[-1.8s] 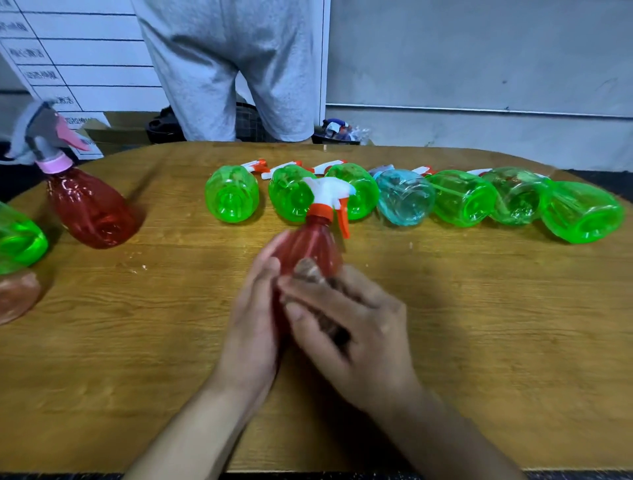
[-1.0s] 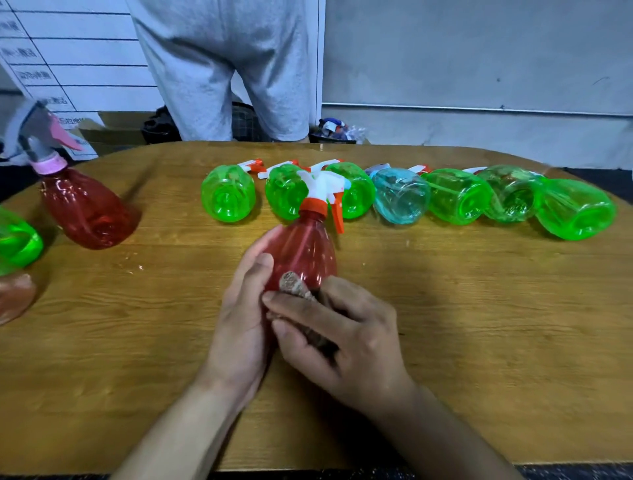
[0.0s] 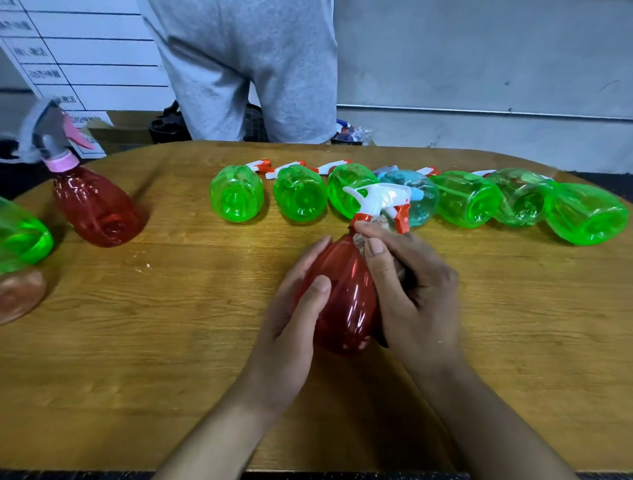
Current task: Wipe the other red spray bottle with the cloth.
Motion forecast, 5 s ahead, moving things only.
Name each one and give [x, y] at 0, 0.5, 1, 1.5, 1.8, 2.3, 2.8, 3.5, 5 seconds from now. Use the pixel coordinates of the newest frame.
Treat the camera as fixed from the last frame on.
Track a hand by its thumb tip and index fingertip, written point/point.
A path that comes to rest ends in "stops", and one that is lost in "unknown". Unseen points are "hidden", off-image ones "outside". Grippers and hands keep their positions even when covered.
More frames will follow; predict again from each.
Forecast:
red spray bottle with white and orange nozzle: [343, 278] [329, 261] [312, 256] [341, 280] [318, 256] [345, 281] [350, 277] stops
brown patterned cloth: [390, 261] [355, 282] [318, 301] [385, 269] [326, 296] [397, 258] [396, 264] [394, 270] [396, 269]
left hand: [331, 284]/[333, 242] [306, 263]/[316, 231] [280, 256]/[296, 229] [325, 276]/[330, 244] [289, 254]/[302, 228] [367, 310]/[343, 249] [331, 281]/[339, 244] [329, 277]/[336, 250] [336, 280]/[340, 250]
right hand: [377, 243]/[365, 224] [336, 285]/[328, 259] [300, 314]/[291, 285] [369, 258]/[357, 237] [309, 307]/[299, 282] [385, 245]/[374, 224] [389, 243]/[376, 223] [386, 247]/[370, 230] [390, 247]/[372, 230]

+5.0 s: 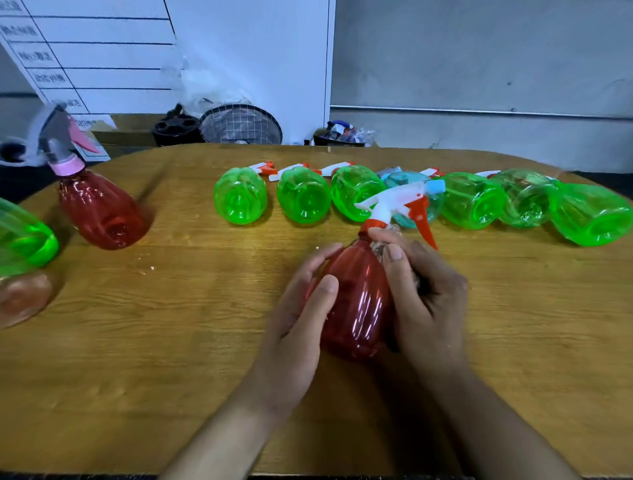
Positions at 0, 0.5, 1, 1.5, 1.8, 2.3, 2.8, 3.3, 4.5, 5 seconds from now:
red spray bottle with white and orange nozzle: [356, 283] [356, 271] [316, 259] [352, 281] [312, 259] [338, 276] [350, 278] [356, 271] [310, 262] [350, 288]
brown patterned cloth: [402, 271] [405, 270] [336, 294] [401, 272] [317, 311] [384, 276] [397, 273] [421, 261] [303, 318] [393, 276]
left hand: [341, 282]/[344, 253] [349, 289]/[338, 237] [292, 258]/[298, 227] [343, 287]/[347, 249] [286, 257]/[295, 225] [321, 276]/[326, 243] [337, 281]/[343, 246] [348, 283]/[342, 242] [285, 255]/[302, 231] [322, 278]/[341, 255]
right hand: [395, 249]/[377, 232] [398, 242]/[387, 221] [314, 305]/[304, 279] [387, 250]/[374, 233] [292, 325]/[284, 297] [363, 266]/[354, 244] [380, 260]/[366, 238] [414, 230]/[411, 222] [286, 327]/[278, 307] [377, 257]/[366, 241]

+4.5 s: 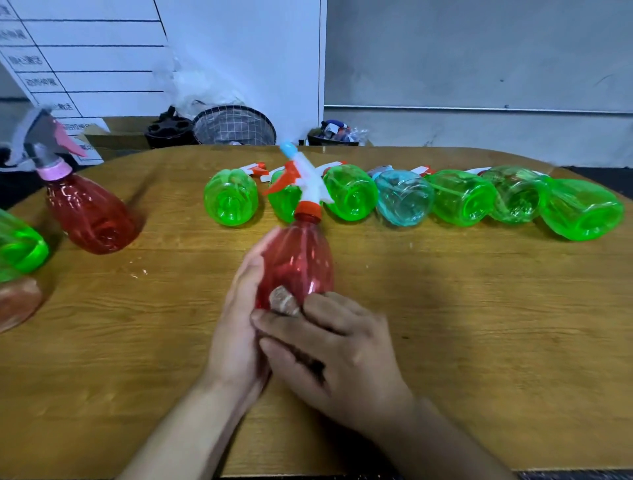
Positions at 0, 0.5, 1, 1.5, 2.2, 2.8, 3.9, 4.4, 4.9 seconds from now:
red spray bottle with white and orange nozzle: [299, 262] [340, 288] [311, 259] [355, 281] [351, 285] [325, 269] [354, 288] [362, 297] [365, 296]
brown patterned cloth: [292, 319] [381, 275] [328, 296] [404, 265] [399, 271] [363, 281] [426, 224] [411, 235] [433, 227]
left hand: [274, 255]/[291, 231] [311, 278]/[331, 254] [304, 253]/[301, 228] [327, 280]/[343, 249] [326, 279]/[343, 253] [303, 266]/[320, 240] [376, 349]/[348, 257] [386, 357]/[360, 269] [382, 358]/[363, 269]
right hand: [274, 328]/[266, 307] [365, 256]/[354, 240] [309, 300]/[301, 278] [394, 236]/[381, 221] [380, 247]/[368, 233] [342, 275]/[335, 250] [407, 220]/[418, 198] [396, 233]/[401, 212] [413, 220]/[414, 209]

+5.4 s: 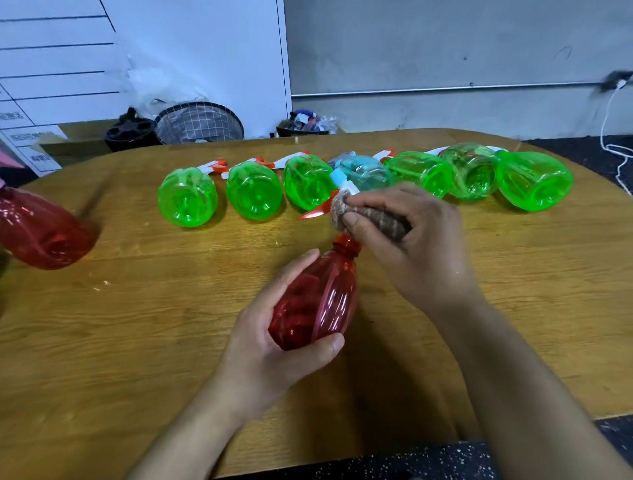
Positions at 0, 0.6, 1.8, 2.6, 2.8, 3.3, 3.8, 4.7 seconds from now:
red spray bottle with white and orange nozzle: [321, 288] [331, 294] [324, 292] [318, 287] [329, 298] [324, 293] [320, 290] [266, 239]
brown patterned cloth: [370, 218] [373, 211] [358, 220] [403, 205] [404, 219] [419, 222] [414, 196] [352, 252]
left hand: [340, 348]/[323, 262] [349, 351]/[328, 263] [347, 355]/[328, 261] [339, 349]/[318, 262] [340, 363]/[331, 273] [337, 353]/[322, 265] [342, 352]/[322, 263] [273, 277]/[247, 215]
right hand: [357, 210]/[358, 192] [363, 195]/[364, 186] [345, 208]/[345, 193] [388, 187]/[386, 178] [388, 186]/[384, 176] [397, 188]/[394, 184] [394, 175]/[396, 160] [343, 223]/[338, 214]

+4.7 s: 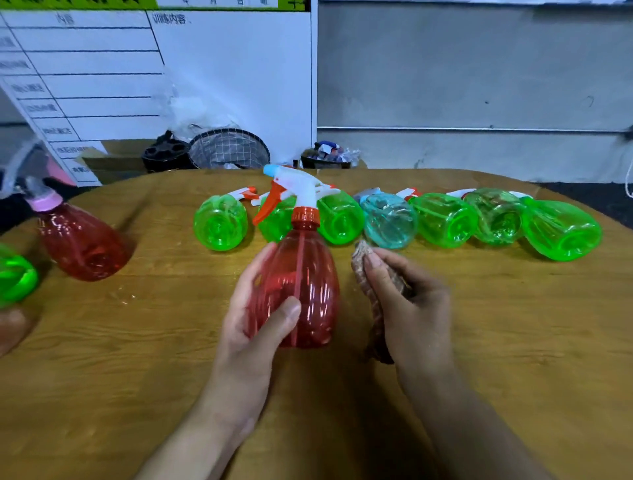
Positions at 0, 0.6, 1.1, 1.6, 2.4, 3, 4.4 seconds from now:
red spray bottle with white and orange nozzle: [300, 274] [304, 277] [303, 281] [304, 298] [330, 370] [325, 377] [331, 351]
brown patterned cloth: [379, 292] [363, 302] [363, 302] [364, 319] [395, 300] [359, 320] [376, 279]
left hand: [306, 313]/[282, 248] [291, 289]/[286, 254] [290, 291]/[285, 253] [335, 332]/[294, 266] [355, 423]/[317, 333] [349, 431]/[313, 335] [357, 402]/[316, 312]
right hand: [371, 262]/[367, 253] [357, 275]/[351, 263] [355, 274]/[347, 262] [350, 309]/[352, 283] [377, 290]/[377, 267] [341, 312]/[336, 290] [357, 275]/[353, 257]

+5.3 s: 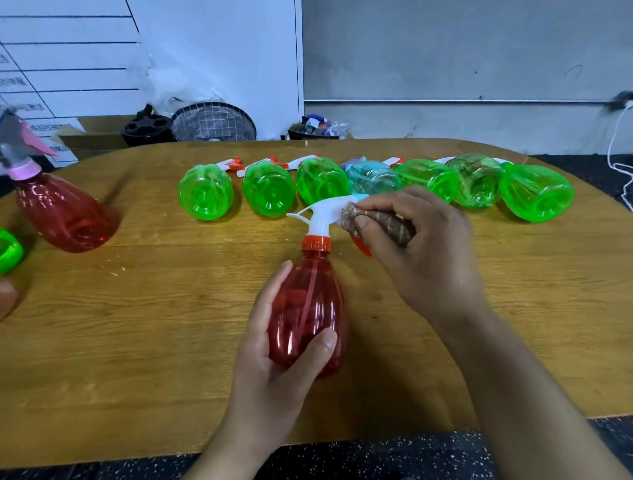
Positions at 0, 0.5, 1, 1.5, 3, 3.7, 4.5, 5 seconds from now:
red spray bottle with white and orange nozzle: [310, 302] [315, 305] [316, 307] [251, 254] [225, 260] [230, 262] [232, 237] [166, 261]
brown patterned cloth: [379, 223] [403, 217] [401, 216] [325, 272] [257, 305] [289, 281] [320, 264] [231, 279]
left hand: [330, 339]/[292, 270] [336, 344]/[301, 272] [343, 344]/[304, 269] [256, 278]/[230, 219] [236, 283]/[197, 215] [268, 289]/[203, 220] [277, 295]/[236, 221] [205, 303]/[140, 239]
right hand: [363, 218]/[360, 205] [384, 205]/[384, 193] [386, 204]/[385, 189] [300, 270]/[291, 259] [241, 296]/[231, 282] [274, 272]/[263, 258] [305, 239]/[296, 229] [217, 258]/[209, 251]

